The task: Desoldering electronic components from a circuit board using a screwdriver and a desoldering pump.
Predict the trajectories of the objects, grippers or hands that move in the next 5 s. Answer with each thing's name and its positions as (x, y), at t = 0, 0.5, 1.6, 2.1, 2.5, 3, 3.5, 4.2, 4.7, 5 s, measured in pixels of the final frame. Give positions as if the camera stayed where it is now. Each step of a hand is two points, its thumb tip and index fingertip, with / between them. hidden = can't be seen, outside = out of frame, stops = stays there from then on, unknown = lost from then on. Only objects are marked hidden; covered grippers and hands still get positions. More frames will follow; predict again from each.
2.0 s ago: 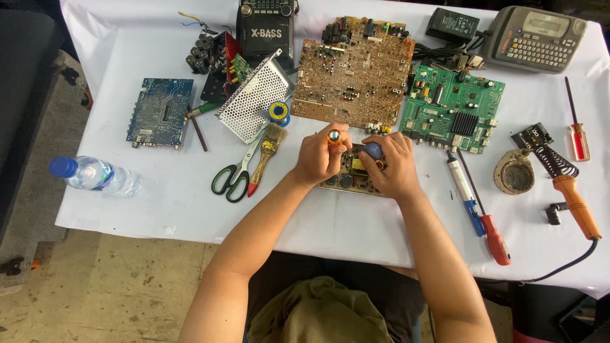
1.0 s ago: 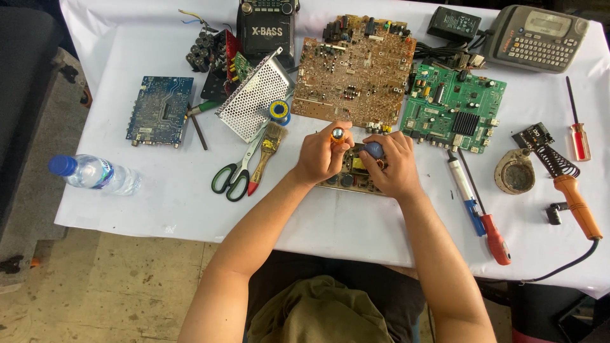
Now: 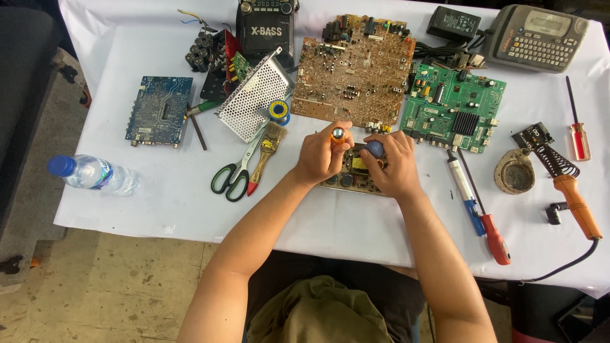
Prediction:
blue-handled screwdriver: (373, 149) (373, 149) (373, 149) (373, 149) (373, 148) (373, 149) (372, 149) (372, 148) (373, 149) (395, 149)
left hand: (345, 144)/(348, 124) (344, 144)/(348, 124) (335, 140)/(339, 122) (333, 137)/(338, 120) (336, 138)/(340, 120) stops
right hand: (362, 151)/(366, 142) (362, 150)/(367, 143) (363, 150)/(367, 142) (362, 150)/(367, 141) (362, 150)/(367, 142) (362, 151)/(367, 142) (362, 150)/(367, 141) (363, 151)/(368, 142) (363, 150)/(368, 142) (386, 151)/(390, 142)

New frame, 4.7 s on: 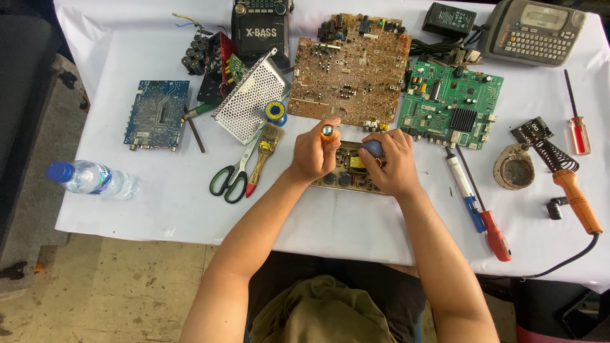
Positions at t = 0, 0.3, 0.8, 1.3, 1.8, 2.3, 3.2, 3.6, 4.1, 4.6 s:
orange-handled screwdriver: (329, 135) (331, 136) (329, 135) (321, 139) (319, 141) (318, 140) (313, 138) (314, 135) (314, 131) (322, 124)
blue-handled screwdriver: (370, 148) (393, 148) (410, 127) (391, 135) (396, 138) (394, 143) (389, 133) (385, 135) (377, 146) (380, 156)
left hand: (333, 138)/(337, 120) (335, 141)/(338, 122) (334, 140)/(336, 121) (331, 144)/(334, 125) (328, 144)/(330, 126) (326, 144)/(328, 125) (322, 141)/(322, 121) (322, 140)/(322, 121) (323, 137)/(322, 118) (330, 127)/(326, 110)
right hand: (360, 149)/(365, 141) (383, 150)/(387, 141) (407, 132)/(388, 133) (374, 147)/(379, 146) (370, 146)/(385, 149) (374, 147)/(389, 162) (374, 151)/(378, 143) (374, 153)/(377, 148) (376, 159)/(373, 160) (376, 163)/(372, 165)

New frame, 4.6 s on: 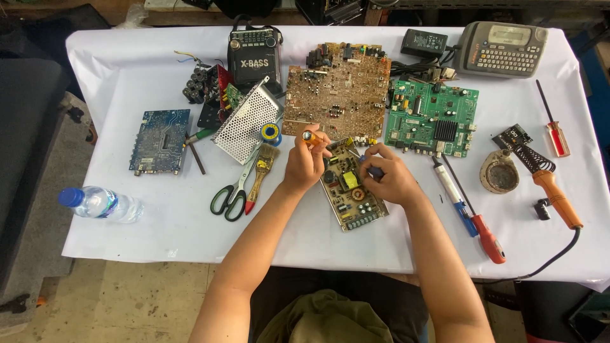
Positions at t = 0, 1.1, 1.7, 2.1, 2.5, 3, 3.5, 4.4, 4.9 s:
orange-handled screwdriver: (314, 140) (325, 146) (321, 145) (318, 150) (314, 151) (305, 151) stops
blue-handled screwdriver: (370, 167) (357, 167) (358, 166) (362, 165) (365, 160) (347, 164) (339, 165) stops
power supply board with yellow transformer: (350, 184) (336, 179) (337, 178) stops
left hand: (321, 143)/(317, 127) (329, 145)/(330, 137) (328, 144)/(326, 137) (326, 145)/(325, 141) (324, 151)/(320, 142) (314, 154)/(309, 139) (311, 153)/(306, 136) stops
right hand: (368, 174)/(363, 176) (356, 176)/(351, 175) (356, 173)/(353, 175) (362, 171)/(355, 174) (361, 165)/(354, 164) (335, 209)/(336, 175) (334, 220)/(330, 177) stops

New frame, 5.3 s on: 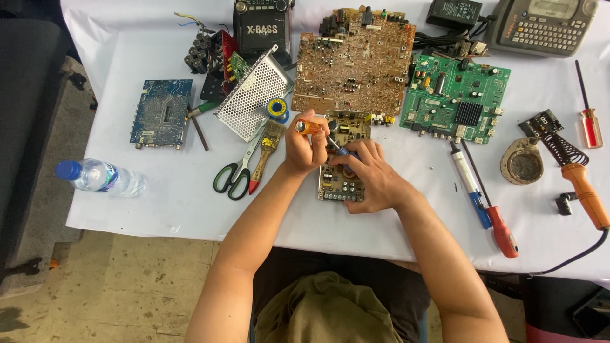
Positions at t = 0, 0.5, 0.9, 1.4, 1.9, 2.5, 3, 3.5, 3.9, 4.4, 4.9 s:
orange-handled screwdriver: (311, 128) (312, 129) (310, 131) (296, 195) (316, 220) (302, 213) (291, 207) stops
blue-handled screwdriver: (342, 152) (342, 156) (355, 147) (361, 150) (369, 154) (370, 152) (370, 153) (368, 149) (376, 144) (385, 145) (398, 152)
power supply board with yellow transformer: (344, 157) (344, 157) (345, 160) (366, 187) stops
left hand: (319, 132)/(314, 112) (320, 131)/(314, 112) (320, 131)/(313, 111) (272, 183)/(284, 154) (301, 222)/(298, 209) (297, 223)/(303, 198) (295, 213)/(305, 194) (331, 212)/(332, 190) (316, 203)/(309, 183) (285, 195)/(301, 182) (354, 236)/(343, 194)
right hand: (348, 206)/(334, 164) (349, 197)/(334, 169) (358, 180)/(345, 159) (357, 165)/(348, 153) (363, 159)/(355, 144) (364, 159)/(365, 139) (362, 159)/(362, 141) (358, 160)/(356, 150) (366, 152)/(367, 147) (380, 163)/(379, 142) (386, 166)/(393, 146)

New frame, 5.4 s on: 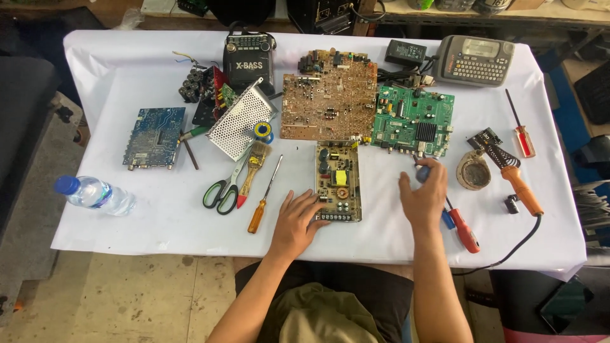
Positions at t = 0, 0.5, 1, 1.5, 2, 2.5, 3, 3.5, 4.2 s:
blue-handled screwdriver: (422, 172) (445, 192) (441, 192) (434, 211) (342, 232) (358, 227) (365, 166) (353, 185) (351, 197)
blue and silver desoldering pump: (444, 213) (430, 179) (426, 179) (403, 183) (309, 207) (290, 222) (273, 220) (291, 219) (322, 164)
left hand: (332, 222)/(327, 205) (332, 220)/(326, 206) (328, 213)/(325, 200) (324, 212)/(321, 197) (323, 220)/(328, 207) (307, 222)/(311, 204) (282, 220)/(304, 212) (290, 228)/(312, 231) (320, 180)/(330, 200)
right hand: (405, 177)/(420, 165) (431, 199)/(441, 186) (430, 199)/(436, 188) (408, 201)/(426, 205) (316, 233)/(336, 233) (340, 230)/(357, 219) (351, 169)/(357, 163) (341, 195)/(341, 190) (340, 209)/(344, 205)

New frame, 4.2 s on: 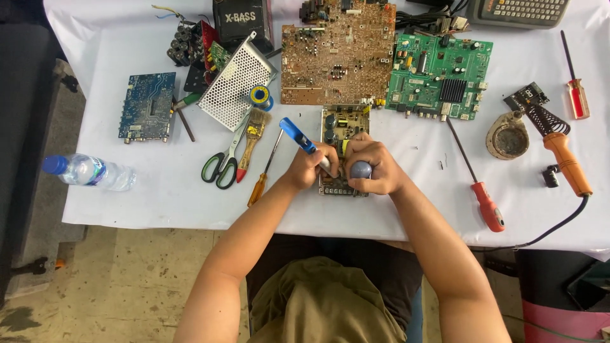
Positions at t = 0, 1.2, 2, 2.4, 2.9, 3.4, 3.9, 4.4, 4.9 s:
blue and silver desoldering pump: (308, 146) (322, 164) (333, 163) (334, 158) (328, 158) (328, 156) (325, 165) stops
left hand: (324, 152)/(336, 174) (339, 171)/(343, 178) (353, 174)/(351, 161) (351, 172)/(352, 145) (323, 150)/(349, 137) (351, 161)/(349, 165) (345, 171)/(353, 167) (347, 168)/(347, 174) (344, 165)/(343, 176)

